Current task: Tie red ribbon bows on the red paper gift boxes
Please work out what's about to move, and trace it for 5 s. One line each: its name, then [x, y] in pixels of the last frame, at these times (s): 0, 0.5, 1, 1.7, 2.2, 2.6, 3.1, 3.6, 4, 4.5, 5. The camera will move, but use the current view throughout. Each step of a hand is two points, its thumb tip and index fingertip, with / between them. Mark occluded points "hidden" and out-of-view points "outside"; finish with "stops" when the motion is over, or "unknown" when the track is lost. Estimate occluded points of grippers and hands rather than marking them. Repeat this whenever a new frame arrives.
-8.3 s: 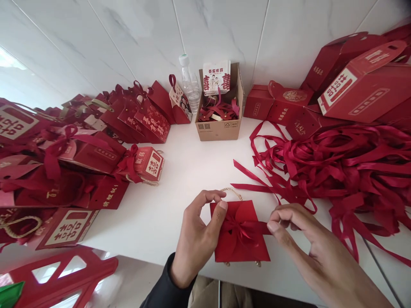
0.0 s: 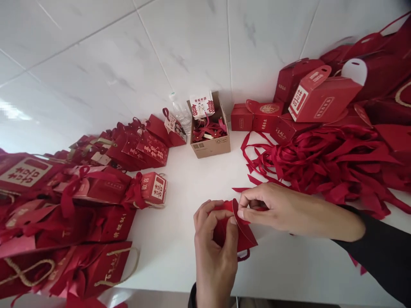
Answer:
red gift box with red cord handles: [235, 228] [243, 230] [237, 230] [238, 228] [238, 228] [238, 228] [238, 228] [240, 227] [241, 226] [242, 224] [248, 226]
red satin ribbon: [252, 205] [220, 221] [215, 230] [200, 231] [230, 228] [230, 225] [233, 223] [237, 221] [235, 220] [229, 219] [230, 210]
left hand: [230, 216]/[236, 217] [216, 227]/[212, 220] [203, 232]/[198, 222] [173, 230]/[178, 238] [190, 248]/[199, 261] [206, 225]/[210, 219] [206, 222]/[212, 229] [213, 218]/[218, 231] [215, 217]/[220, 231] [221, 215]/[225, 223] [230, 209]/[242, 212]
right hand: [239, 209]/[249, 222] [222, 217]/[225, 224] [222, 220]/[229, 229] [234, 219]/[226, 206] [264, 221]/[257, 207] [257, 218]/[261, 225] [253, 217]/[255, 212] [254, 204]/[270, 225] [255, 208]/[269, 221] [259, 203]/[257, 204] [240, 208]/[236, 212]

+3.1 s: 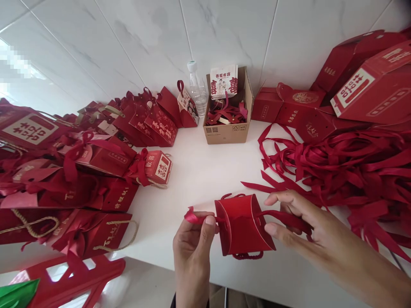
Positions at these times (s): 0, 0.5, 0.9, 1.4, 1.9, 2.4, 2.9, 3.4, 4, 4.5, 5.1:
red gift box with red cord handles: [244, 225] [247, 225] [249, 224] [252, 223] [259, 227] [265, 224] [263, 224] stops
red satin ribbon: [241, 220] [245, 219] [244, 218] [239, 216] [242, 206] [248, 193] [252, 189] [252, 197] [255, 210] [253, 209] [257, 211]
left hand: [211, 213]/[215, 221] [220, 210]/[221, 224] [223, 210]/[224, 225] [230, 210]/[233, 218] [243, 206]/[254, 210] [255, 205]/[262, 233] [252, 198]/[262, 217] [248, 197]/[267, 217] [246, 210]/[261, 213] [246, 213]/[256, 213] [251, 216]/[255, 221]
right hand: [266, 218]/[266, 212] [270, 204]/[283, 230] [271, 209]/[283, 225] [278, 205]/[273, 204] [256, 208]/[248, 210] [260, 183]/[230, 166] [284, 176]/[273, 168] [271, 203]/[266, 211] [256, 208]/[253, 213] [270, 206]/[262, 204] [278, 198]/[278, 207]

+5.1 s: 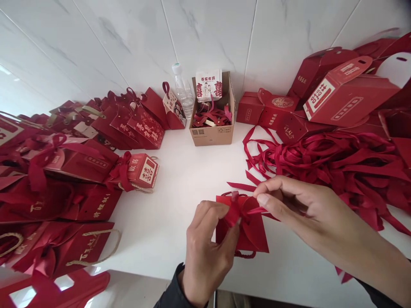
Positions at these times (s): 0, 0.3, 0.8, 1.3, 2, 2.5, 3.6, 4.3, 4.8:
red gift box with red cord handles: [243, 225] [242, 224] [242, 224] [242, 224] [241, 224] [242, 224] [249, 224] [252, 212] [253, 233]
red satin ribbon: [239, 211] [238, 218] [238, 218] [240, 221] [239, 219] [240, 217] [244, 216] [230, 169] [240, 206]
left hand: [234, 217]/[237, 221] [206, 214]/[217, 233] [195, 218]/[209, 208] [223, 226]/[226, 225] [217, 216]/[219, 215] [239, 227]/[230, 199] [236, 221]/[238, 216] [231, 168]/[233, 156] [227, 205]/[235, 213]
right hand: [256, 197]/[258, 206] [266, 215]/[274, 222] [272, 215]/[269, 212] [266, 215]/[267, 220] [263, 216]/[266, 219] [266, 213]/[264, 214] [276, 202]/[270, 212] [258, 179]/[241, 176] [259, 198]/[255, 198]

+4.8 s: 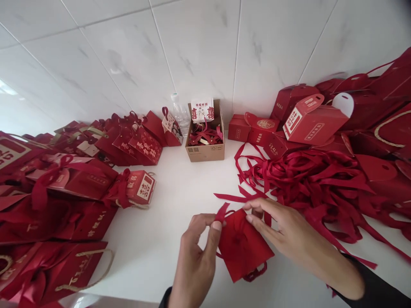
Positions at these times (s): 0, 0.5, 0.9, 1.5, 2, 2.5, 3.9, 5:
red gift box with red cord handles: [244, 246] [237, 249] [236, 250] [238, 248] [236, 246] [236, 245] [240, 247] [235, 244]
red satin ribbon: [231, 219] [233, 244] [233, 240] [236, 239] [240, 219] [219, 196] [236, 237] [234, 239]
left hand: [219, 219]/[227, 226] [191, 235]/[207, 236] [207, 231]/[216, 227] [210, 230]/[216, 239] [207, 204]/[196, 183] [214, 181]/[199, 151] [217, 222]/[211, 196] [232, 258]/[235, 233]
right hand: [249, 211]/[245, 211] [253, 235]/[251, 234] [256, 234]/[250, 233] [256, 233]/[253, 238] [270, 188]/[245, 202] [224, 186]/[225, 199] [249, 206]/[249, 204] [247, 236]/[243, 239]

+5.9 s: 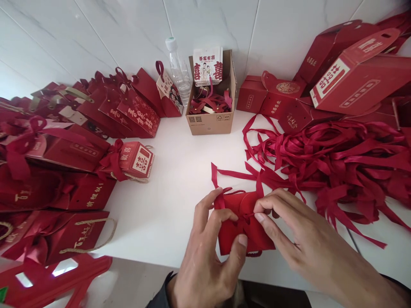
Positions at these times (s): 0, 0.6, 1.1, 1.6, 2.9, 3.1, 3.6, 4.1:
red gift box with red cord handles: [244, 222] [244, 223] [244, 224] [242, 226] [231, 220] [230, 215] [231, 216] [233, 219]
red satin ribbon: [243, 217] [244, 218] [249, 211] [241, 220] [242, 169] [248, 199] [235, 213] [236, 215]
left hand: [235, 233]/[238, 223] [223, 225]/[231, 227] [236, 223]/[244, 223] [199, 199]/[209, 202] [219, 139]/[225, 140] [219, 173]/[217, 162] [237, 234]/[227, 190] [239, 236]/[230, 201]
right hand: [259, 213]/[257, 219] [263, 215]/[260, 222] [262, 217]/[257, 223] [266, 197]/[277, 223] [247, 144]/[240, 149] [259, 156]/[255, 153] [241, 212]/[237, 218] [250, 212]/[249, 222]

